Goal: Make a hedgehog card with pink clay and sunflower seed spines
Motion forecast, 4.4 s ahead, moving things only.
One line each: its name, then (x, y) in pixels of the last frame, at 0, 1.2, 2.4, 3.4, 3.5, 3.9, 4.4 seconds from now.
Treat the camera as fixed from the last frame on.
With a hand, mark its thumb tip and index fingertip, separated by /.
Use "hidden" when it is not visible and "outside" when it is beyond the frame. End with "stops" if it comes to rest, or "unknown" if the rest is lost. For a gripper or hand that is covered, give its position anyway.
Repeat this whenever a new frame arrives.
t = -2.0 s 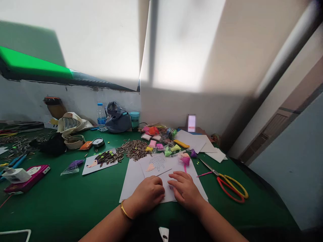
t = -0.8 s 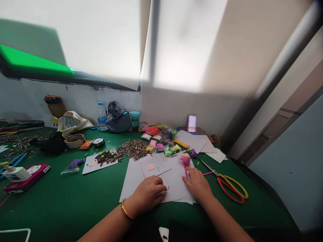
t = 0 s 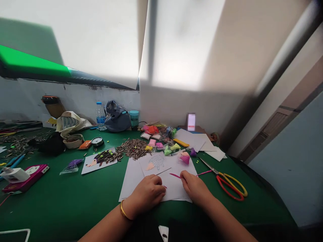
pink plastic clay knife: (177, 176) (171, 183) (177, 182) stops
left hand: (163, 193)/(165, 193) (163, 195)/(166, 191) (158, 186)/(159, 187) (146, 161)/(148, 161) (144, 161)/(146, 160) (149, 176)/(148, 168) (146, 172)/(146, 176)
right hand: (183, 178)/(181, 181) (175, 182)/(173, 185) (183, 169)/(177, 165) (182, 169)/(176, 165) (181, 170)/(175, 166) (182, 167)/(177, 166) (178, 167)/(179, 170)

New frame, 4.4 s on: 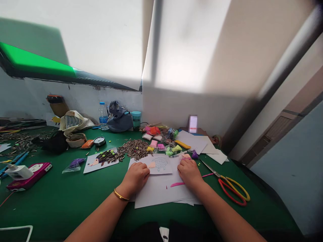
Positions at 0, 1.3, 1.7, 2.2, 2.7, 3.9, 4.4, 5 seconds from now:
white card with hedgehog drawing: (158, 165) (157, 171) (156, 171) (156, 172) (157, 173) (166, 175) (166, 173) (163, 170)
left hand: (148, 173)/(148, 177) (152, 177)/(153, 180) (152, 177)/(154, 180) (152, 177)/(154, 180) (152, 178)/(154, 180) (153, 179)/(157, 177) (157, 183)/(161, 174) (148, 173)/(153, 163)
right hand: (180, 169)/(180, 172) (159, 171)/(159, 173) (158, 172)/(158, 174) (158, 174)/(158, 174) (162, 175)/(157, 173) (176, 170)/(172, 168) (179, 171)/(173, 164) (168, 187)/(166, 189)

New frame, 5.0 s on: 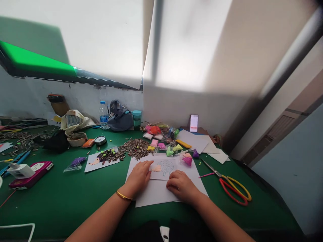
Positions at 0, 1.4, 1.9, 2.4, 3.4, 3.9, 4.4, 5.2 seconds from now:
white card with hedgehog drawing: (163, 169) (165, 162) (166, 166) (166, 166) (167, 177) stops
small bag of magenta clay: (187, 160) (187, 160) (187, 160) (187, 160) (187, 160) (187, 160) (186, 159) (172, 165)
tiny piece of magenta clay: (167, 186) hidden hidden hidden hidden (169, 169) hidden hidden
left hand: (149, 172)/(154, 162) (148, 157)/(149, 152) (155, 162)/(155, 167) (156, 165)/(155, 170) (145, 164)/(145, 166) (171, 172)/(171, 171) (162, 166)/(163, 171) (166, 166)/(168, 168)
right hand: (168, 186)/(166, 188) (180, 161)/(178, 163) (182, 161)/(179, 163) (181, 162)/(179, 161) (184, 166)/(182, 168) (169, 169)/(167, 171) (186, 161)/(184, 153) (173, 168)/(169, 161)

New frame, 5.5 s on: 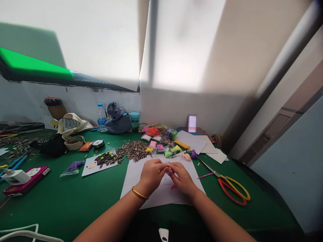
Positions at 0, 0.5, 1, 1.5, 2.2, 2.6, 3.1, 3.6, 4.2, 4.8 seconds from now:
white card with hedgehog drawing: (165, 179) (165, 179) (158, 174) (158, 174) (158, 175) (158, 174) (158, 175) (158, 174) (160, 174) (162, 181)
small bag of magenta clay: (169, 169) (170, 167) (186, 162) (188, 163) (188, 163) (188, 163) (188, 163) (186, 163) stops
left hand: (167, 167)/(169, 170) (169, 171)/(171, 165) (145, 165)/(148, 161) (147, 169)/(149, 164) (146, 166)/(147, 161) (146, 169)/(147, 162) (146, 170)/(148, 165) (147, 170)/(149, 166) (147, 170)/(149, 166) (159, 165)/(161, 164)
right hand: (169, 171)/(165, 167) (172, 169)/(168, 166) (189, 165)/(183, 155) (175, 175)/(168, 172) (174, 174)/(168, 173) (174, 174)/(169, 174) (175, 174)/(170, 175) (184, 164)/(183, 157) unknown

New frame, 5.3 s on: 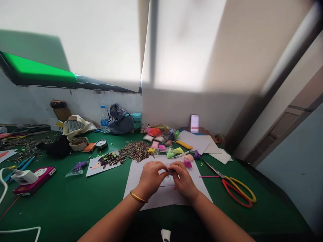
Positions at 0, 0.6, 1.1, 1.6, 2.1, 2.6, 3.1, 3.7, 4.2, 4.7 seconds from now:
small bag of black clay: (170, 171) (170, 175) (169, 174) (169, 174) (168, 174) (169, 173) (169, 174) (168, 174) (177, 156) (182, 158)
left hand: (168, 172)/(169, 172) (166, 172)/(169, 175) (166, 170)/(168, 174) (165, 170)/(165, 175) (165, 167)/(164, 171) (164, 167)/(165, 167) (166, 171)/(169, 173) (165, 169)/(165, 172) (155, 162)/(157, 163) (162, 169)/(160, 176)
right hand: (174, 171)/(169, 168) (172, 173)/(168, 173) (173, 173)/(168, 172) (173, 173)/(169, 171) (172, 174)/(168, 171) (173, 172)/(168, 169) (170, 175)/(166, 166) (172, 172)/(168, 163) (181, 159)/(175, 153) (170, 174)/(164, 169)

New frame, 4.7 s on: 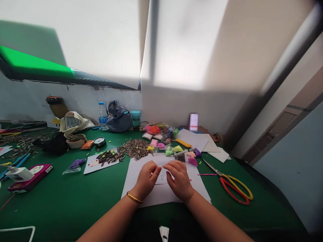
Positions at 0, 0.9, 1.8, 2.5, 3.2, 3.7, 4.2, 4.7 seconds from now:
left hand: (161, 167)/(159, 174) (151, 165)/(153, 166) (156, 168)/(155, 169) (155, 168)/(154, 169) (153, 167)/(156, 167) (155, 169)/(158, 170) (150, 170)/(152, 162) (152, 180)/(154, 162)
right hand: (169, 172)/(163, 167) (178, 167)/(173, 163) (177, 166)/(173, 163) (177, 167)/(173, 164) (177, 167)/(172, 164) (177, 167)/(172, 164) (174, 169)/(169, 166) (162, 175)/(156, 172)

